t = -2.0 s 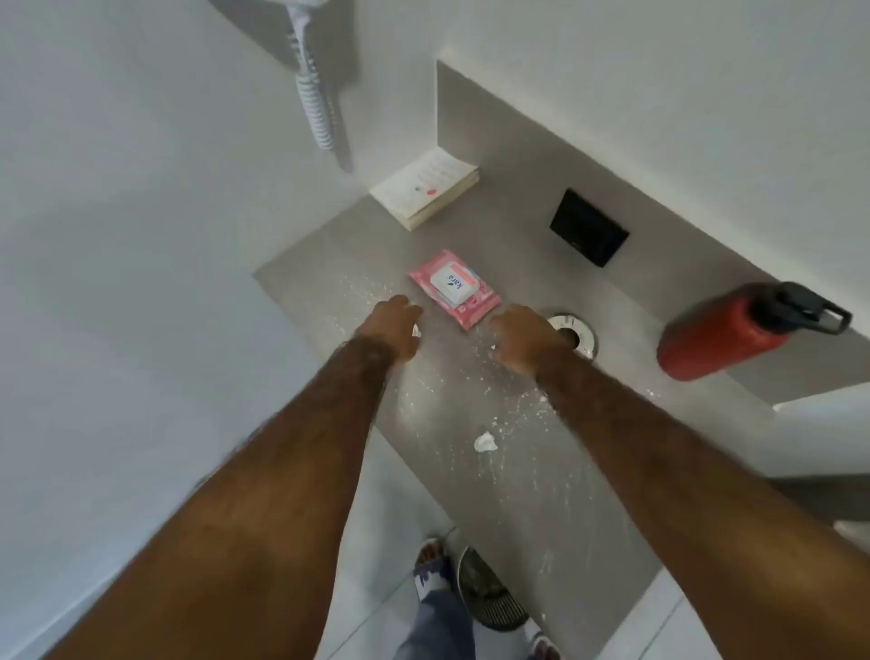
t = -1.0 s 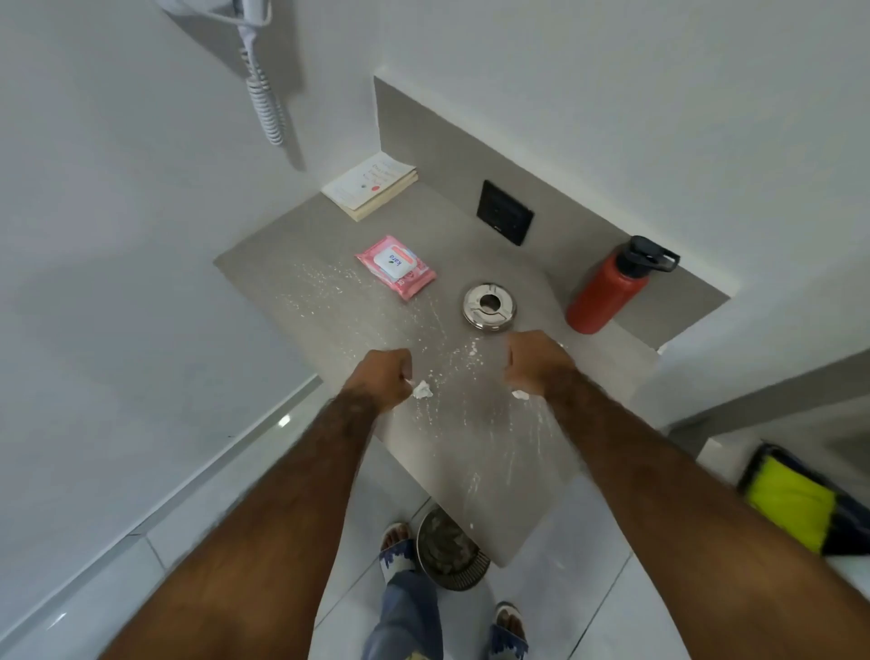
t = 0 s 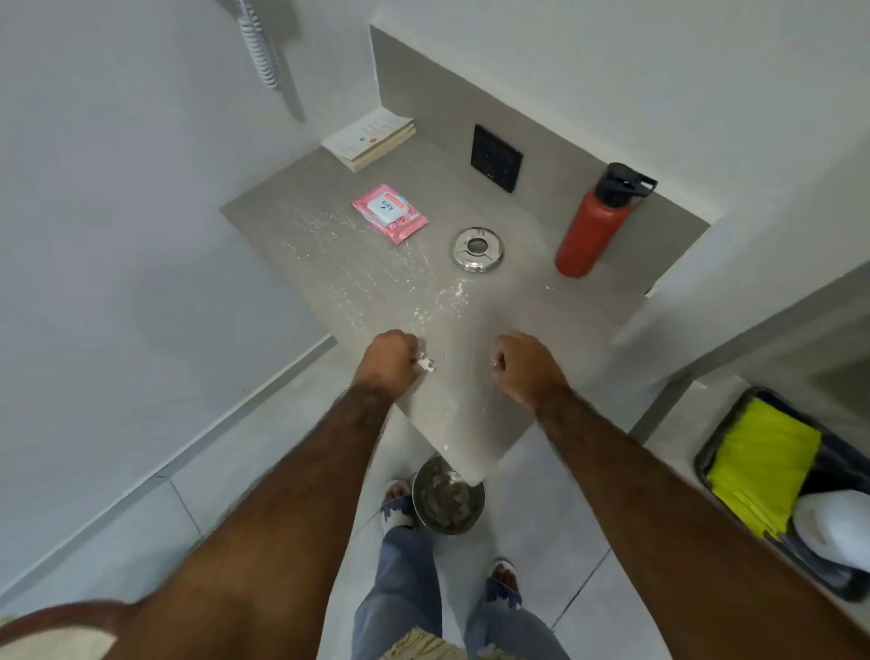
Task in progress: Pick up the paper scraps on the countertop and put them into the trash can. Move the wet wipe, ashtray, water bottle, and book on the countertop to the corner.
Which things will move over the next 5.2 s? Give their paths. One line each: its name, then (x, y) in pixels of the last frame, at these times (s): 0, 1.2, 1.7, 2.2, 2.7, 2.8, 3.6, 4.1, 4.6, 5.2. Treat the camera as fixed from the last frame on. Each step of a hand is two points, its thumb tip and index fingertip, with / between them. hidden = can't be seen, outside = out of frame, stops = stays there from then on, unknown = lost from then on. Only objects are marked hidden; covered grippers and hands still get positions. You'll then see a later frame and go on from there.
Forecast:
crumpled white paper scrap: (426, 363) (432, 503) hidden hidden hidden hidden hidden hidden hidden hidden
pink wet wipe pack: (390, 212) (390, 212) (390, 212) (390, 212) (390, 212) (390, 212) (394, 208) (381, 117) stops
left hand: (420, 363)/(413, 359) (433, 507)/(437, 506) (431, 521)/(435, 503) (413, 516)/(390, 477) (408, 317)/(378, 285) (416, 295)/(385, 264) (414, 227)/(371, 187) (398, 131)/(358, 98) (407, 134)/(376, 108) (461, 271)/(469, 254)
right hand: (505, 367)/(504, 368) (458, 513)/(458, 512) (449, 515)/(460, 492) (429, 565)/(429, 529) (472, 338)/(495, 319) (477, 312)/(505, 289) (469, 287)/(508, 264) stops

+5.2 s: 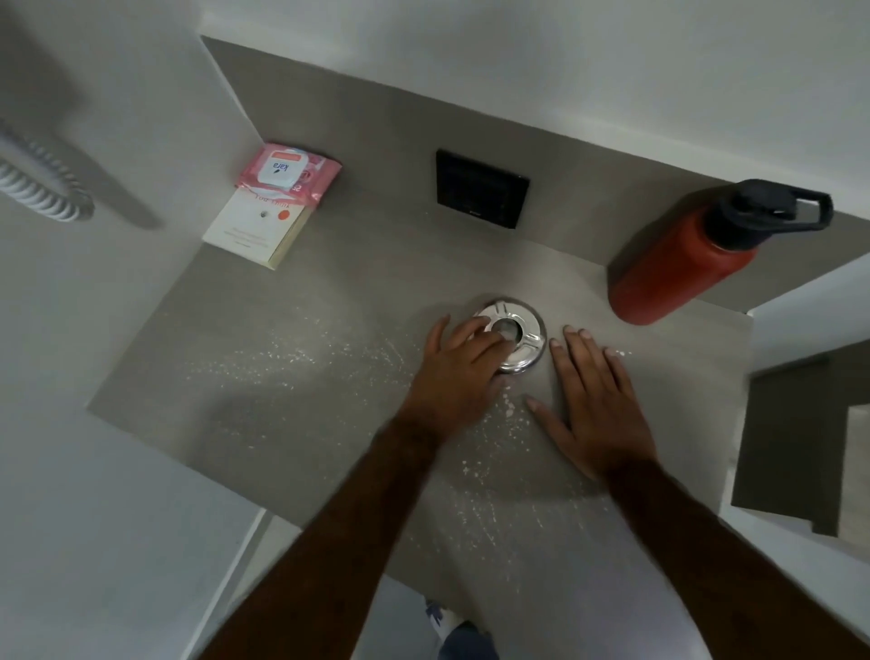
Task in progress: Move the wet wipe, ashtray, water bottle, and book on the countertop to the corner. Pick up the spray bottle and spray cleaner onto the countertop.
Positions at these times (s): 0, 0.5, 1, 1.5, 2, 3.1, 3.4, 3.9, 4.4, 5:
round steel ashtray: (508, 335) (252, 237) (242, 218) stops
red water bottle with black cap: (693, 259) (693, 259) (693, 259) (693, 259) (674, 251) (349, 142) (352, 150) stops
left hand: (503, 378)/(503, 347) (279, 261)/(266, 242) (295, 250)/(265, 226) (667, 326)/(603, 248) (692, 303)/(633, 257) (399, 178)/(342, 166) (488, 273)/(421, 252) outside/(799, 417) outside outside
right hand: (535, 397)/(563, 343) (534, 397)/(563, 340) (533, 397)/(563, 341) (642, 393)/(678, 355) (641, 388)/(674, 350) (641, 396)/(679, 351) (639, 392)/(676, 353) outside outside outside

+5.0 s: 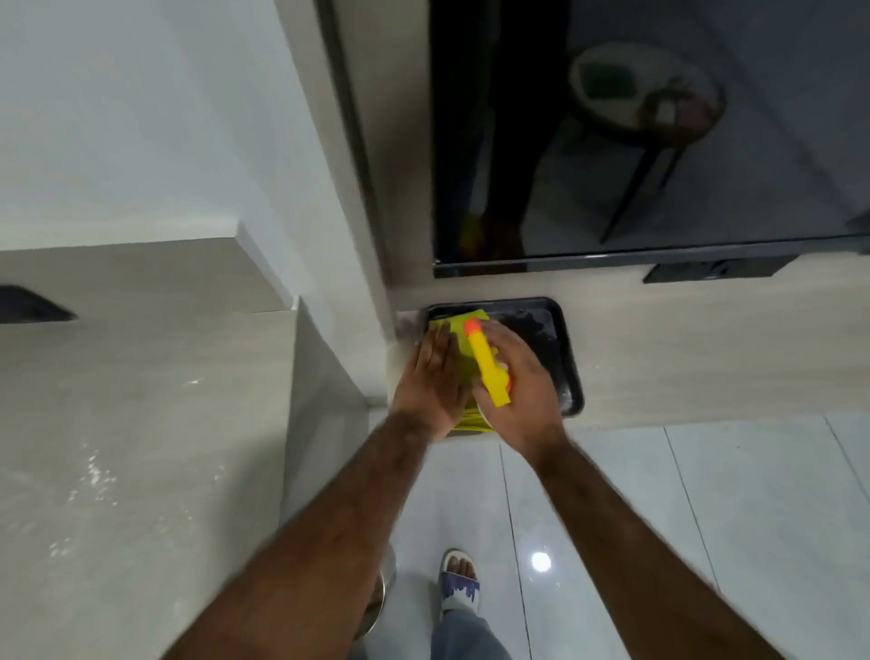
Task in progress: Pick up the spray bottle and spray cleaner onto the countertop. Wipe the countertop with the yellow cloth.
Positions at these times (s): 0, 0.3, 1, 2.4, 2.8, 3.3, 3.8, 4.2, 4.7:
white spray bottle with yellow trigger: (489, 381) (352, 426) (112, 537) (179, 625) (195, 587) (309, 491) (544, 388) (544, 343) (548, 345)
yellow cloth: (459, 365) (459, 365) (459, 365) (459, 365) (459, 365) (459, 365) (459, 365) (459, 365) (479, 370)
left hand: (467, 374)/(451, 330) (269, 423)/(235, 385) outside outside outside (175, 474)/(140, 444) (464, 393)/(435, 345) (482, 366)/(453, 321) (486, 369)/(456, 315)
right hand: (476, 385)/(475, 326) (294, 416)/(294, 394) outside (84, 597)/(97, 597) (140, 533)/(140, 557) (294, 422)/(268, 386) (547, 353)/(552, 323) (538, 309)/(550, 281) (538, 312)/(548, 297)

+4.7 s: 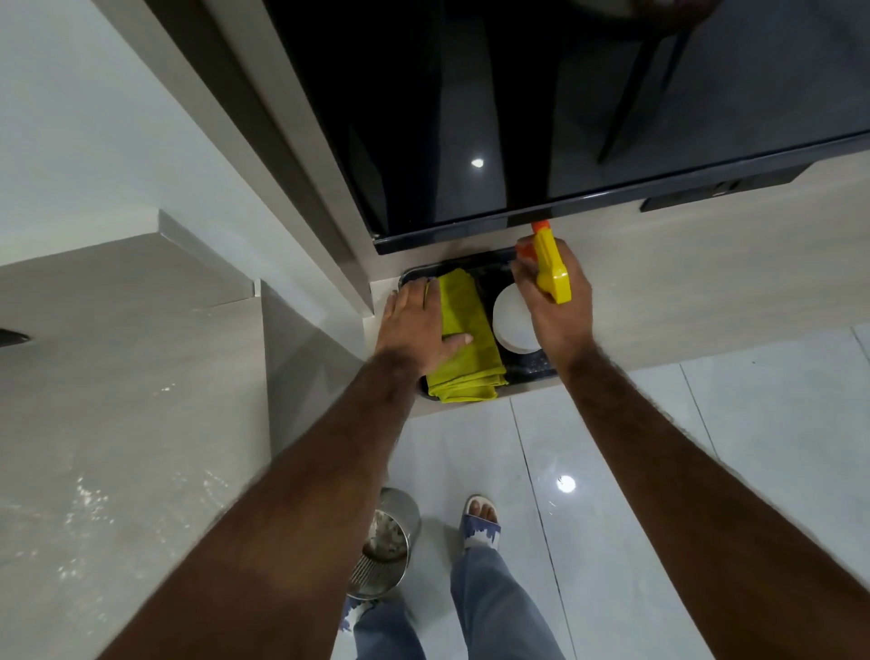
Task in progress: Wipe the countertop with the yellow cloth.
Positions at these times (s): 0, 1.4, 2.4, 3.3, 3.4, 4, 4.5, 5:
yellow cloth: (462, 336) (151, 449) outside outside outside (7, 578) outside outside
left hand: (469, 334)/(430, 278) (106, 446)/(106, 422) outside outside outside (47, 620)/outside outside outside
right hand: (516, 267)/(527, 247) (179, 476)/(219, 449) outside/(24, 434) (30, 454)/(67, 398) (36, 450)/(71, 397) (39, 446)/(70, 397) (50, 438)/(72, 395) (118, 412)/(149, 367)

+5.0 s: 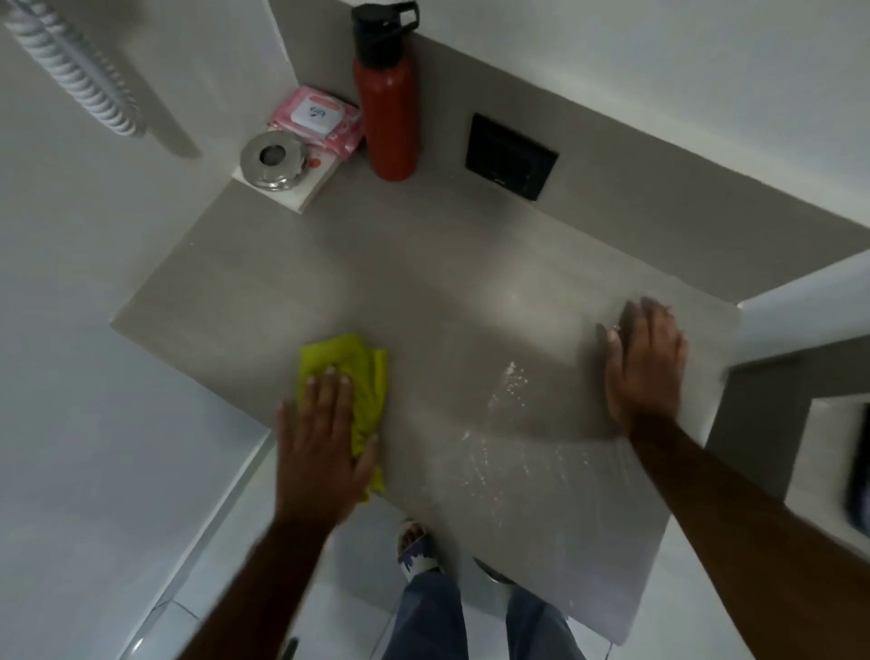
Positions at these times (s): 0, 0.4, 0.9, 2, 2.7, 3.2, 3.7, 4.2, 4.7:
yellow cloth: (343, 404) (470, 274) (349, 453) (351, 310) (616, 349) (660, 343) (554, 538) (504, 463) (644, 490)
left hand: (373, 438)/(344, 385) (501, 310)/(472, 266) (381, 487)/(350, 438) (391, 330)/(351, 296) (482, 320)/(455, 288) (477, 325)/(449, 289) (451, 332)/(430, 299) (405, 353)/(386, 315) (404, 353)/(384, 314)
right hand: (613, 330)/(637, 306) (626, 344)/(653, 318) (626, 344)/(651, 319) (628, 343)/(652, 317) (573, 328)/(608, 290) (628, 319)/(675, 292) (515, 546)/(520, 485) (468, 466)/(482, 411) (613, 463)/(650, 429)

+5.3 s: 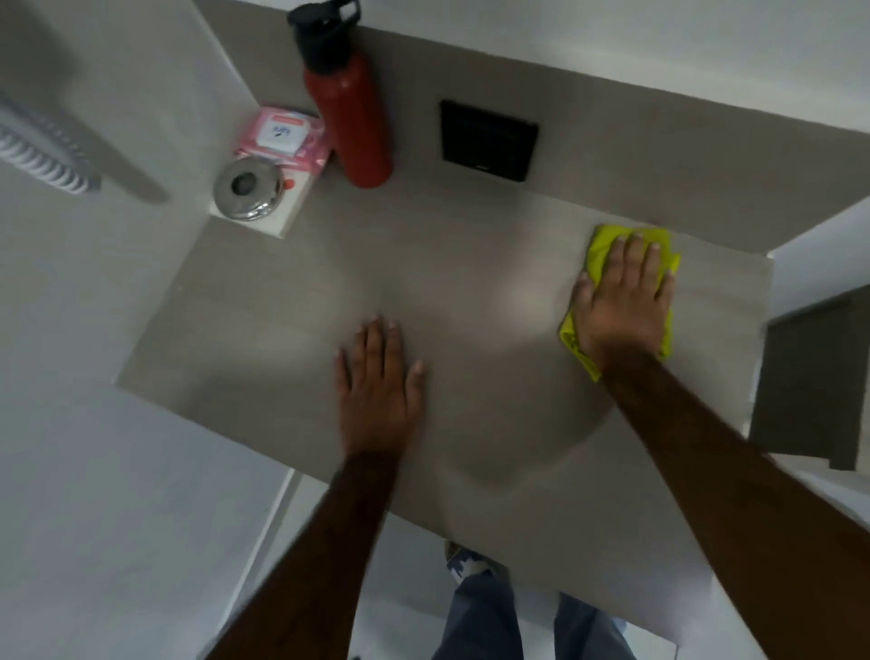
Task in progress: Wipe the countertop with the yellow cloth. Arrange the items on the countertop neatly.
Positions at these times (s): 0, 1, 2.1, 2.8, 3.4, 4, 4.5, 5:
yellow cloth: (621, 295) (456, 431) (204, 316) (340, 250) (404, 378) (621, 401) outside outside
left hand: (414, 363)/(386, 328) (489, 435)/(453, 388) (230, 307)/(187, 292) (375, 256)/(340, 223) (362, 339)/(341, 333) (655, 451)/(643, 398) outside outside
right hand: (588, 281)/(627, 246) (521, 359)/(508, 332) (470, 351)/(470, 311) (475, 345)/(472, 305) (488, 341)/(482, 304) (589, 470)/(581, 381) outside outside

